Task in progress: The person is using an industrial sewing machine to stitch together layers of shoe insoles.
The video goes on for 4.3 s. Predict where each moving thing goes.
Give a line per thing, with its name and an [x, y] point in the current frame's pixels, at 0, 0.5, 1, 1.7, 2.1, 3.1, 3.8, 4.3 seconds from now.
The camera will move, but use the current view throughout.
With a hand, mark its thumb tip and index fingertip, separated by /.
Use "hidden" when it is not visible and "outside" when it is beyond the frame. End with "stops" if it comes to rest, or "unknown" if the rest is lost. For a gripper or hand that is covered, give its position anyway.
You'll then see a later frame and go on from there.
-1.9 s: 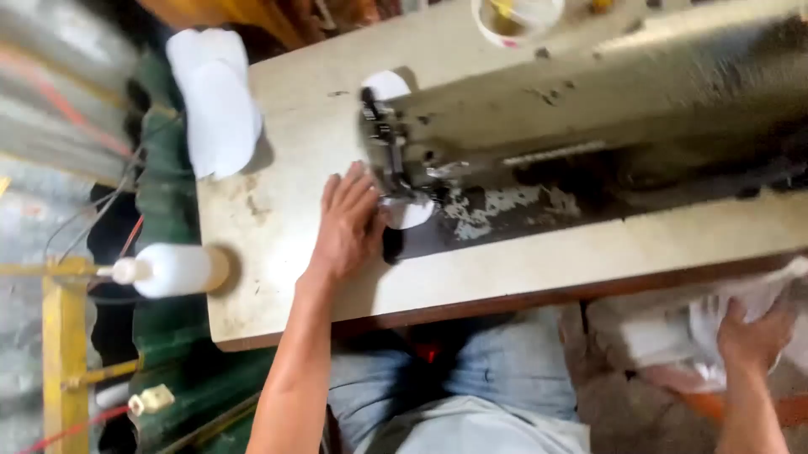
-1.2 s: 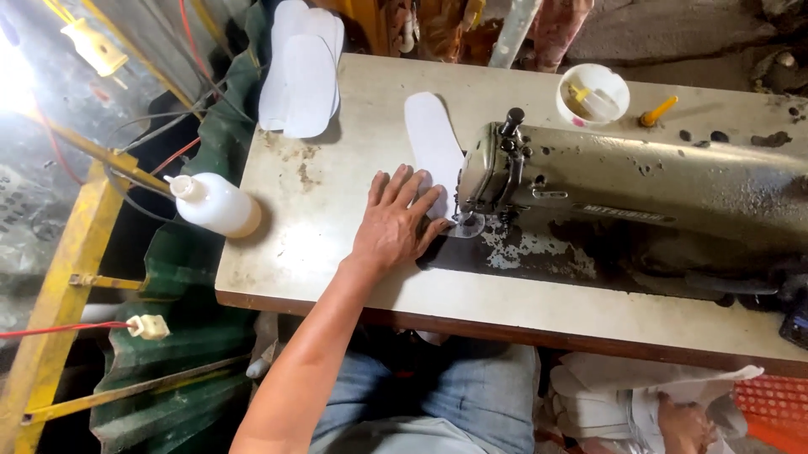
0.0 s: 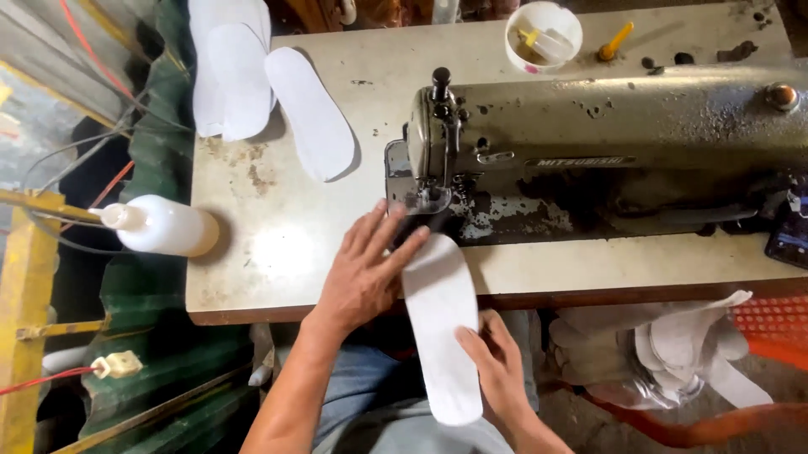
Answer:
white shoe insole: [309, 115] [309, 115] [309, 115] [310, 111] [292, 98] [246, 75] stops
white shoe insole: [443, 325] [418, 291] [410, 270] [402, 246] [408, 237] [411, 229] [426, 214] [420, 206]
left hand: [403, 272]/[421, 229] [406, 261]/[427, 236] [404, 253]/[420, 218] [336, 185]/[332, 158] [247, 138]/[246, 120] [402, 268]/[398, 234] [408, 250]/[408, 204] [406, 238]/[409, 197]
right hand: [461, 331]/[476, 346] [437, 292]/[439, 295] [421, 331]/[423, 284] [423, 300]/[404, 257] [416, 307]/[402, 269] [424, 294]/[425, 256] [434, 275]/[441, 241] [428, 275]/[439, 235]

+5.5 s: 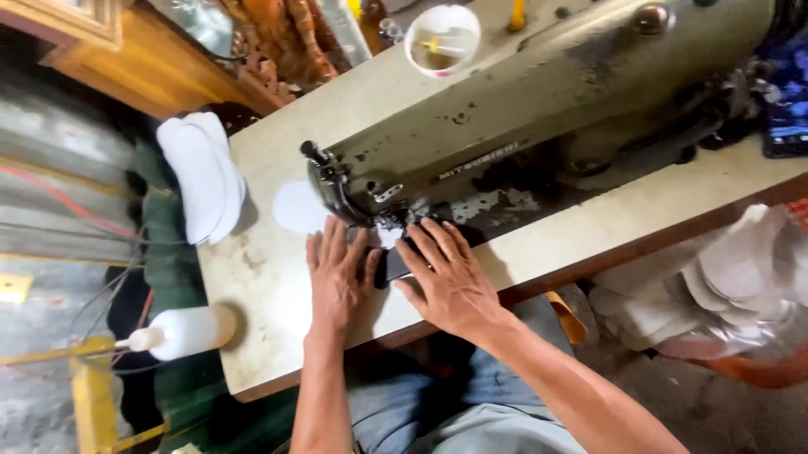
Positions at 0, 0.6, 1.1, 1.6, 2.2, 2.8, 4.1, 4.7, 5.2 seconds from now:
white shoe insole: [341, 217] [360, 270] [382, 278] [381, 267] [375, 247] [374, 235] [360, 217] [336, 206] [329, 225]
left hand: [377, 254]/[365, 228] [391, 288]/[378, 255] [401, 315]/[399, 290] [388, 308]/[377, 272] [374, 276]/[367, 242] [377, 272]/[371, 240] [373, 247]/[366, 219] [371, 250]/[369, 228] [374, 258]/[372, 231]
right hand: [395, 282]/[397, 245] [402, 278]/[403, 254] [422, 300]/[415, 279] [406, 272]/[399, 249] [399, 281]/[393, 248] [400, 278]/[395, 246] [393, 273]/[396, 241] stops

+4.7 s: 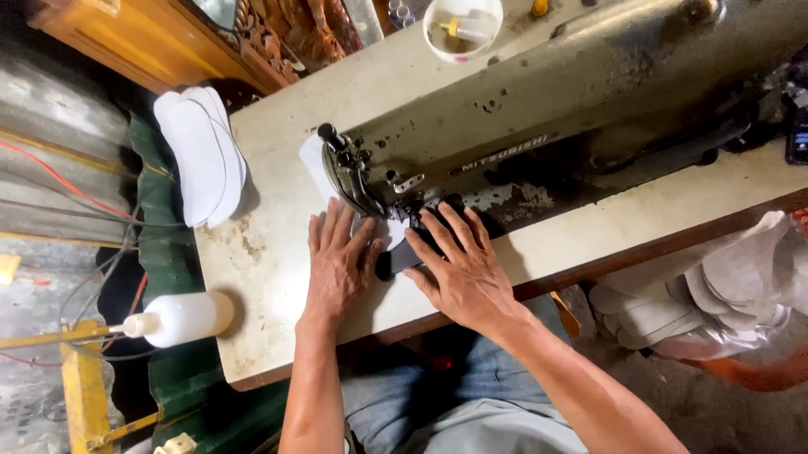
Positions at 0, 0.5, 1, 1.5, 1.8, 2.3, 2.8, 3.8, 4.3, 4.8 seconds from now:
white shoe insole: [346, 197] [338, 216] [343, 249] [370, 266] [377, 270] [385, 271] [393, 258] [386, 240] [382, 232] [376, 213]
left hand: [380, 244]/[378, 220] [382, 252]/[380, 224] [388, 266]/[379, 239] [395, 293]/[385, 257] [385, 320]/[372, 284] [403, 339]/[391, 313] [416, 329]/[400, 296] [416, 291]/[405, 261] [415, 277]/[398, 252] [410, 264]/[389, 238]
right hand: [405, 273]/[407, 236] [408, 273]/[409, 235] [410, 272]/[409, 234] [412, 269]/[410, 230] [412, 267]/[410, 231] [415, 261]/[410, 234] [424, 256]/[413, 235] stops

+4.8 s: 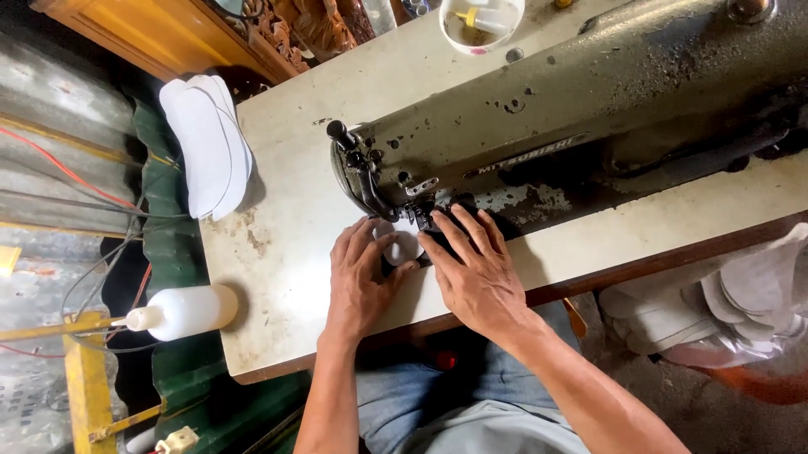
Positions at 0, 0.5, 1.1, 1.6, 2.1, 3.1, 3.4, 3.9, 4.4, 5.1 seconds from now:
white shoe insole: [383, 212] [374, 184] [346, 190] [351, 261] [403, 270] [428, 257] [423, 254] [416, 241] [416, 238] [414, 233]
left hand: [415, 265]/[395, 238] [389, 232]/[382, 233] [382, 233]/[381, 217] [396, 275]/[381, 248] [436, 332]/[416, 289] [453, 334]/[424, 295] [451, 323]/[416, 285] [434, 305]/[405, 272] [421, 302]/[399, 258] [413, 287]/[391, 244]
right hand: [437, 261]/[419, 239] [429, 260]/[418, 237] [423, 263]/[416, 237] [422, 264]/[417, 238] [429, 257]/[420, 232] [779, 204]/[765, 181] outside unknown

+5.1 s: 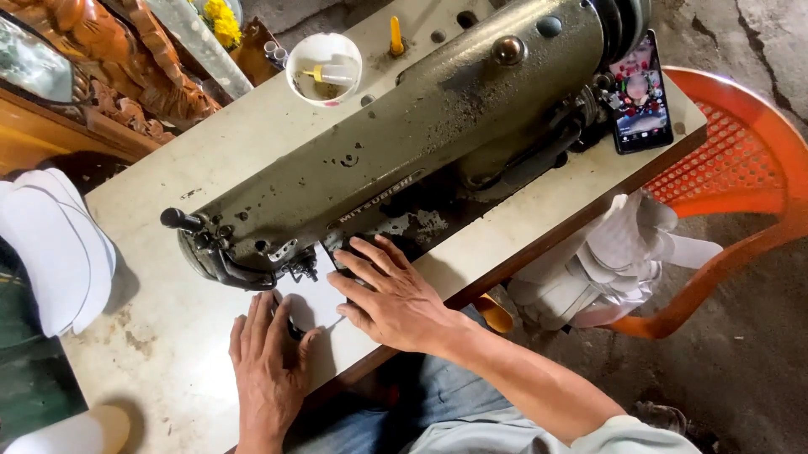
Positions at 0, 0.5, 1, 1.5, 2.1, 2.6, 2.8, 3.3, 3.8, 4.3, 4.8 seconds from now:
white shoe insole: [304, 282] [298, 269] [286, 244] [277, 235] [240, 250] [256, 332] [293, 328] [325, 314] [320, 315] [315, 307] [313, 302]
left hand: [319, 337]/[286, 299] [310, 324]/[283, 290] [306, 315]/[285, 280] [299, 303]/[280, 272] [301, 300]/[271, 268] [328, 336]/[297, 311] [344, 349]/[323, 321] [370, 376]/[339, 333] [366, 386]/[329, 345] [359, 376]/[318, 326] [351, 366]/[305, 312]
right hand: [340, 308]/[331, 278] [333, 312]/[330, 274] [330, 316]/[324, 270] [328, 317]/[325, 277] [328, 319]/[326, 280] [330, 315]/[324, 277] [335, 308]/[322, 275] [355, 304]/[349, 278] [424, 344]/[415, 328] [673, 127]/[690, 89] [647, 101]/[683, 34]

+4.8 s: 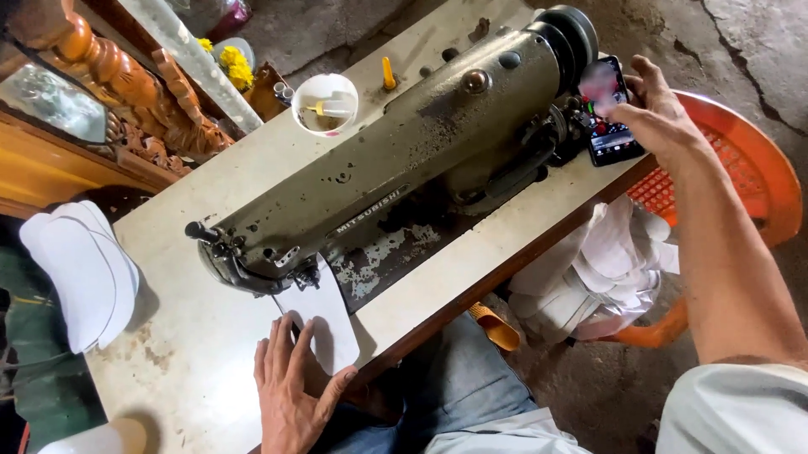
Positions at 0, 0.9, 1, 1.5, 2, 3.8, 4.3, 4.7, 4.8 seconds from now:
white shoe insole: [318, 309] [314, 293] [314, 290] [312, 287] [292, 272] [261, 328] [341, 338] [333, 336] [329, 337]
left hand: [354, 369]/[311, 319] [339, 349]/[286, 297] [337, 346]/[285, 295] [332, 330]/[293, 297] [331, 323]/[298, 283] [304, 338]/[282, 318] [410, 418]/[355, 341] [381, 408]/[331, 339] [376, 406]/[322, 338]
right hand: [610, 115]/[636, 57] [646, 65]/[631, 69] [645, 68]/[634, 64] [634, 92]/[629, 67] [575, 94]/[575, 75] unknown

